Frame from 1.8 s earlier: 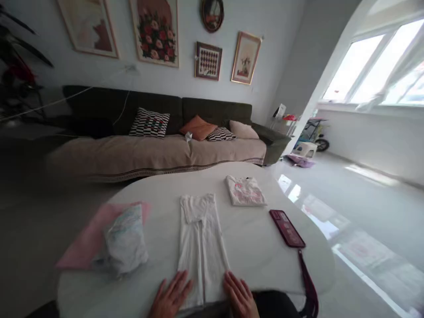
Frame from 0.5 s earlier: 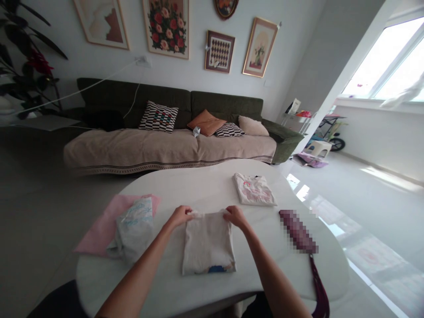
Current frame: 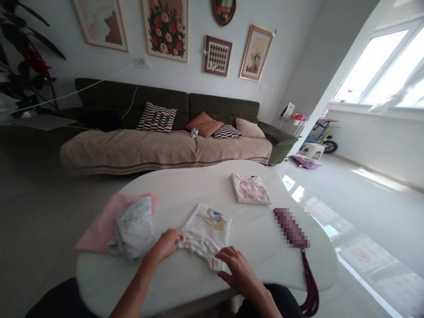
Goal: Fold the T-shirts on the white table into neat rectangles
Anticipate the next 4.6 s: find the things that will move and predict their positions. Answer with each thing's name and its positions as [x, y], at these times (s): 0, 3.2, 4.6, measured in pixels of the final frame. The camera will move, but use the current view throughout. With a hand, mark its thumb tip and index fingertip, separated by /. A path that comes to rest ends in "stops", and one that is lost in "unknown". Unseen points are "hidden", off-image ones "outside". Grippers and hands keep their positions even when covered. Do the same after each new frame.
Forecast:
white T-shirt with colorful cartoon print: [206, 234] [249, 203] [249, 203]
light grey T-shirt with blue lettering: [134, 228] [134, 222] [195, 243]
left hand: [179, 238]/[186, 235] [146, 229]/[143, 221] unknown

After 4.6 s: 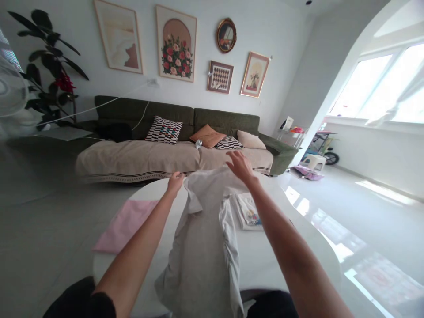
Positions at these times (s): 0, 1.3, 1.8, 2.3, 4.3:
light grey T-shirt with blue lettering: [204, 243] [201, 237] [209, 205] [225, 258] [213, 172]
right hand: [228, 163]/[228, 157] [216, 261]/[219, 266] [318, 150]/[319, 150] [231, 167]/[227, 164] unknown

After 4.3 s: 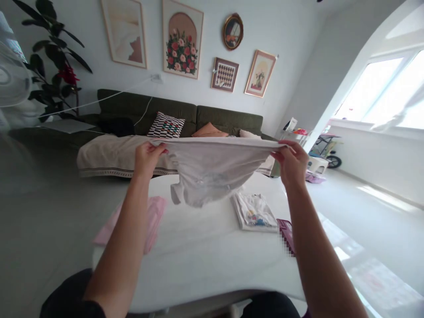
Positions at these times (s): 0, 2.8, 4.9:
light grey T-shirt with blue lettering: [215, 170] [212, 238] [206, 242]
left hand: [168, 147]/[168, 145] [195, 194]/[195, 195] [200, 200]/[197, 200]

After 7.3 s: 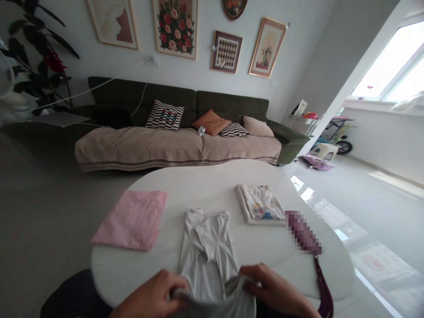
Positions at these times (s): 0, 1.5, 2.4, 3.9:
light grey T-shirt with blue lettering: [209, 265] [212, 234] [216, 246] [264, 203]
left hand: [182, 303]/[180, 299] [199, 244]/[205, 244] [199, 242]/[194, 234] [159, 215]/[155, 210]
right hand: [248, 285]/[241, 281] [234, 257]/[228, 258] [241, 243]/[244, 238] [253, 211]/[256, 204]

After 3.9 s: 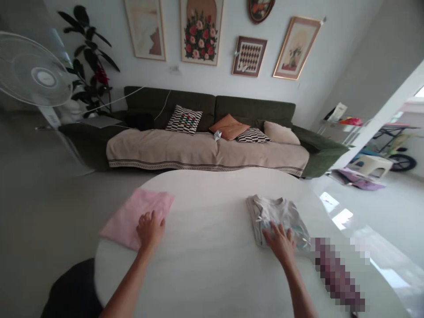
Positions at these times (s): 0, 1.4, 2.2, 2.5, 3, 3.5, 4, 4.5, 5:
pink T-shirt with colorful print: [137, 217] [222, 189] [212, 208] [179, 264] [179, 264] [179, 264] [187, 247] [196, 233] [197, 238]
left hand: [163, 218]/[160, 212] [120, 120]/[129, 106] [217, 306]/[221, 300] [199, 302]/[204, 313] [184, 260]/[185, 241] [184, 259]/[185, 240] [187, 252]/[187, 235] [177, 241]/[176, 225] [181, 252]/[180, 233]
right hand: [267, 230]/[272, 222] outside [158, 203]/[148, 196] [203, 263]/[201, 246] unknown

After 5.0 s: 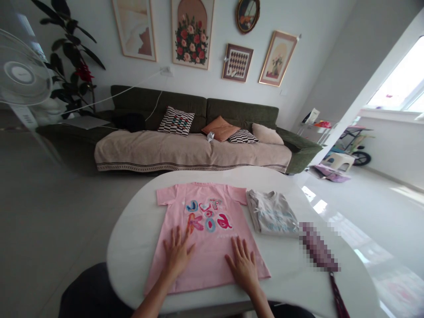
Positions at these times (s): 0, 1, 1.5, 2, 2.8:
pink T-shirt with colorful print: [204, 231] [213, 229] [221, 230] stops
left hand: [191, 245]/[188, 229] [168, 186]/[169, 188] [209, 185]/[208, 186] [205, 196]/[204, 188] [200, 199]/[199, 191]
right hand: [229, 255]/[235, 239] [185, 265]/[184, 263] [218, 268]/[219, 266] [212, 273]/[213, 254] [204, 253]/[205, 235]

